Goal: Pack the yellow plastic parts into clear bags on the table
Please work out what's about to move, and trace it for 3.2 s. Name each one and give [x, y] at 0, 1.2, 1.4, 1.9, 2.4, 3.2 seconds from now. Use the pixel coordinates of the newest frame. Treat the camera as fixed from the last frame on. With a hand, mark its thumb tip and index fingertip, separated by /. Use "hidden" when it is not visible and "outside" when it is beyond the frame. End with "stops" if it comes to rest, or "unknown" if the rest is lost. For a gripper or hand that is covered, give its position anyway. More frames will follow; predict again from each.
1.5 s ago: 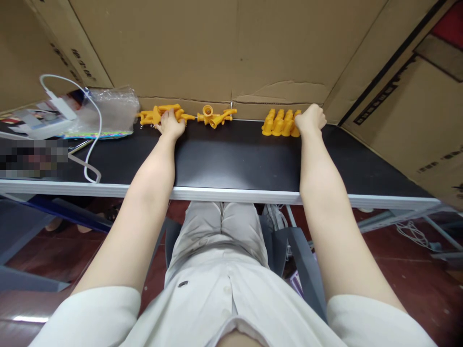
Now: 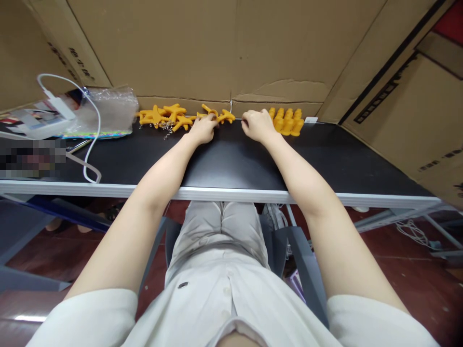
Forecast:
yellow plastic part with cone end: [210, 112] [229, 93] [241, 101] [232, 104] [226, 116] [230, 125]
left hand: [214, 132]/[223, 127] [230, 121]/[234, 103] [238, 126]/[248, 113] [219, 109]/[227, 92] [218, 110]/[224, 97] [230, 138]/[220, 135]
right hand: [243, 121]/[241, 123] [239, 88]/[235, 101] [249, 80]/[241, 102] [245, 84]/[238, 103] [220, 110]/[233, 124] [238, 119]/[231, 113]

